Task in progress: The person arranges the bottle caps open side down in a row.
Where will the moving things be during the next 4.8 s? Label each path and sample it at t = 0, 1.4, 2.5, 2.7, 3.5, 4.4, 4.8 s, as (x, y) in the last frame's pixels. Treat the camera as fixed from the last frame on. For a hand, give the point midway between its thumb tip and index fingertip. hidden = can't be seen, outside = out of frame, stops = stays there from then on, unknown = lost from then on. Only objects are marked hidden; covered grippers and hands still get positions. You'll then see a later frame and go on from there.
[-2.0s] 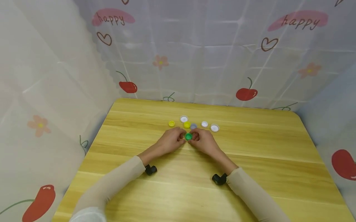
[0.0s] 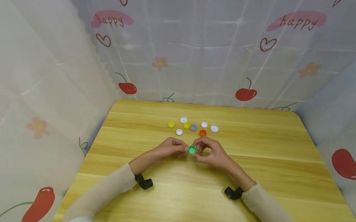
green bottle cap: (192, 150) (191, 146) (152, 153) (148, 154) stops
left hand: (190, 150) (190, 149) (152, 154) (148, 156) (146, 150) (170, 125) (171, 124)
right hand: (195, 152) (193, 148) (155, 155) (152, 156) (161, 145) (173, 124) (173, 125)

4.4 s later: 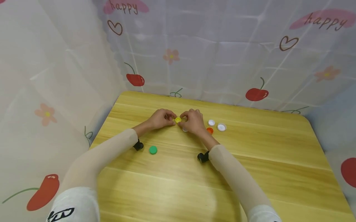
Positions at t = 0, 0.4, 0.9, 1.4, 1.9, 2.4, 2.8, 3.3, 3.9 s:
yellow bottle cap with printed top: (178, 120) (178, 120) (179, 124) (186, 139) (191, 138) (187, 138) (186, 138) (189, 137) (187, 139)
left hand: (178, 121) (179, 120) (178, 125) (185, 140) (187, 138) (185, 138) (184, 139) (187, 139) (186, 141)
right hand: (181, 120) (180, 121) (181, 126) (188, 141) (193, 139) (191, 139) (191, 140) (192, 139) (189, 141)

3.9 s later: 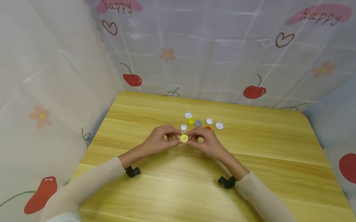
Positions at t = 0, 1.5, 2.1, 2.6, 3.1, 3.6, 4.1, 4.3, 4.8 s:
yellow bottle cap with printed top: (184, 139) (164, 151) stops
small white bottle cap with printed top: (184, 127) (184, 127) (184, 127) (185, 129) (186, 129) (192, 141) (192, 143) (191, 143) (188, 139)
left hand: (183, 140) (167, 145) (183, 129) (186, 129) (186, 130) (191, 143) (189, 142) (188, 143) (185, 139)
right hand: (187, 141) (175, 144) (188, 130) (187, 130) (189, 131) (195, 144) (195, 145) (194, 145) (194, 139)

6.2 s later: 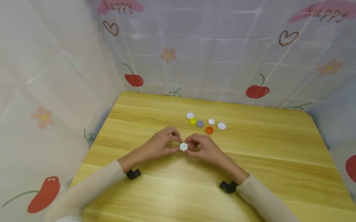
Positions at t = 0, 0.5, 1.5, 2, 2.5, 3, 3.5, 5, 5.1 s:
small white bottle cap with printed top: (184, 147) (177, 150) stops
plain yellow bottle cap: (193, 121) (193, 121) (193, 121) (193, 121) (193, 121) (193, 126) (196, 144) (193, 147) (193, 148)
left hand: (183, 148) (177, 152) (180, 145) (188, 123) (192, 123) (193, 127) (195, 145) (190, 146) (191, 147)
right hand: (186, 149) (179, 152) (188, 139) (197, 122) (195, 123) (195, 127) (199, 146) (198, 147) (196, 149)

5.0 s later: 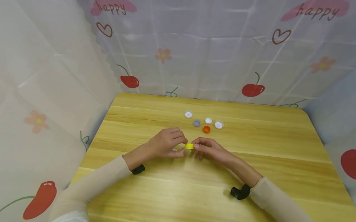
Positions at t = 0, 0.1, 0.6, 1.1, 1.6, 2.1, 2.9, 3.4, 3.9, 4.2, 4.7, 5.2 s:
plain yellow bottle cap: (190, 147) (190, 148) (194, 146) (194, 146) (189, 148) (184, 151) stops
left hand: (187, 146) (188, 147) (191, 147) (193, 149) (188, 149) (183, 152) (183, 153) (187, 147) (191, 132) (193, 127) (197, 124) (197, 124)
right hand: (195, 147) (194, 148) (197, 147) (197, 148) (192, 150) (187, 153) (186, 154) (193, 147) (200, 129) (201, 126) stops

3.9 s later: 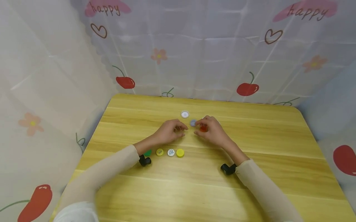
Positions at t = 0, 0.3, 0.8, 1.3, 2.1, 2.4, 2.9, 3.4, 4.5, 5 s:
translucent gray-blue bottle cap: (193, 123) (193, 123) (194, 123) (193, 124) (191, 132) (192, 139) (194, 143) (193, 147) (195, 147) (197, 144)
left hand: (187, 132) (189, 127) (193, 124) (193, 124) (191, 132) (191, 139) (193, 144) (190, 146) (193, 145) (195, 146)
right hand: (196, 129) (197, 125) (197, 125) (195, 125) (194, 133) (194, 140) (197, 145) (197, 148) (198, 146) (200, 146)

